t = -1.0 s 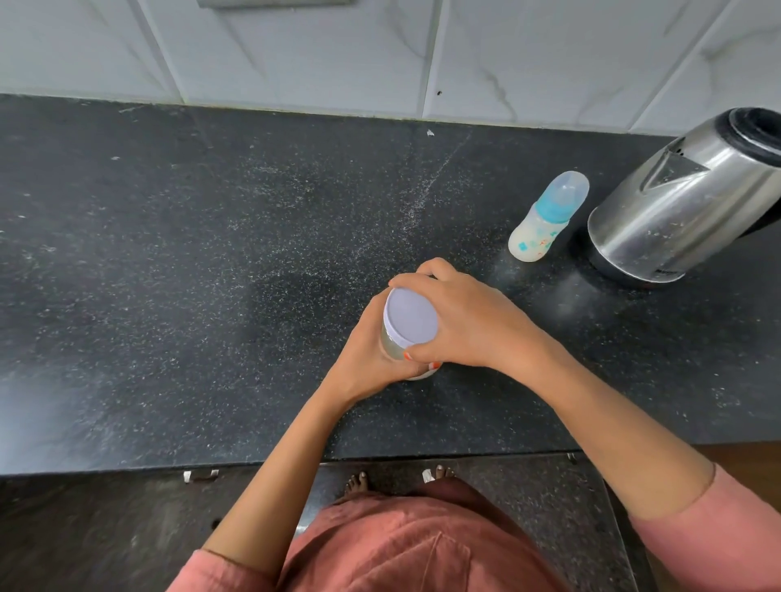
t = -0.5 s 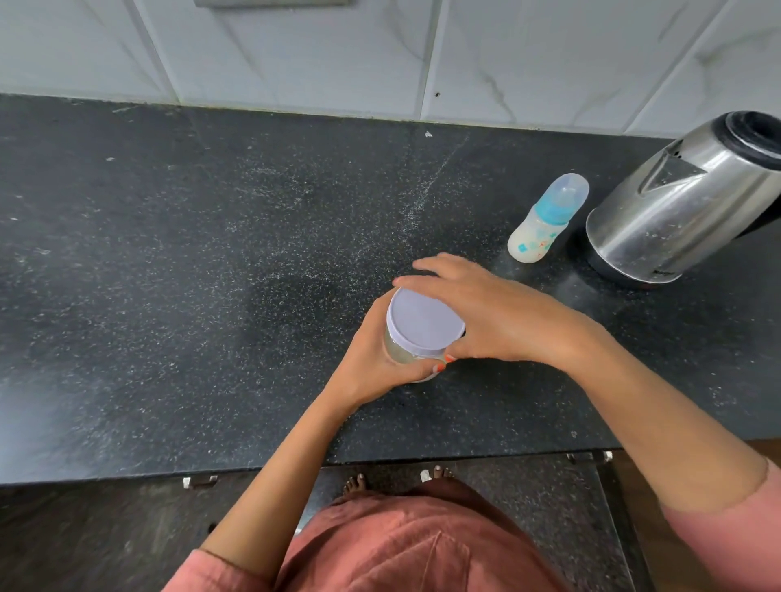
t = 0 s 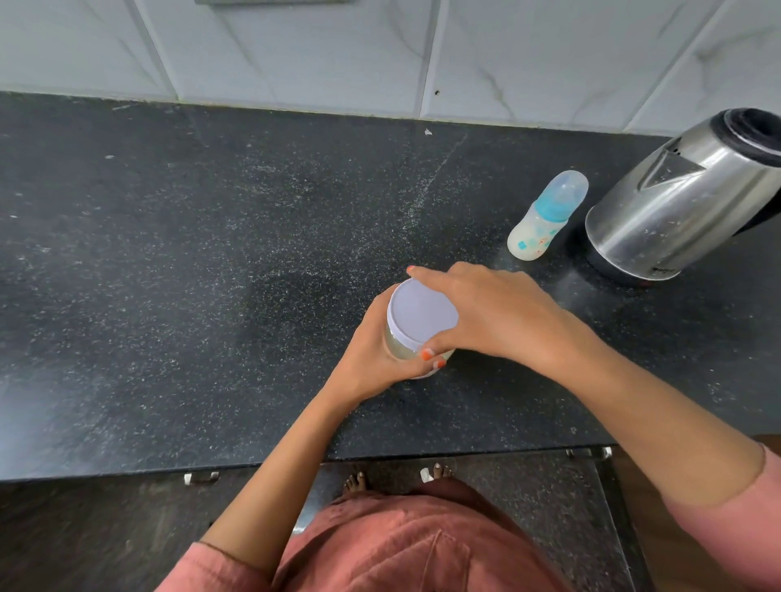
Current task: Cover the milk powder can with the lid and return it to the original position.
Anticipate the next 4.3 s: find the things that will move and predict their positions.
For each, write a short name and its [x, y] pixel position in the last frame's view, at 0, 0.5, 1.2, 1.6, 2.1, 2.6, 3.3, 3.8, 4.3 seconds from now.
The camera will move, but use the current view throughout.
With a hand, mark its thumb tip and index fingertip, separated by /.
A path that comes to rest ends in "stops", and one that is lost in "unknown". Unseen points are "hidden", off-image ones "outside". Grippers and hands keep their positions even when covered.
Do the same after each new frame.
clear milk powder jar: [417, 342] [416, 342] [417, 342] [416, 343] [416, 343] [415, 342] [416, 342] [418, 340] [422, 272]
round lavender lid: [423, 314] [423, 315] [423, 317] [423, 314] [421, 316] [421, 315] [422, 316] [424, 312] [427, 241]
left hand: [445, 360]/[417, 284] [441, 361]/[417, 285] [443, 361]/[416, 287] [444, 358]/[418, 286] [443, 359]/[418, 288] [445, 361]/[419, 289] [439, 362]/[423, 294] [421, 379]/[398, 298] [413, 307]/[396, 240]
right hand: [418, 345]/[400, 256] [397, 333]/[403, 259] [397, 338]/[393, 258] [382, 318]/[408, 264] [392, 329]/[405, 267] [412, 347]/[381, 277] [405, 344]/[389, 275] [432, 389]/[445, 299] [428, 303]/[442, 242]

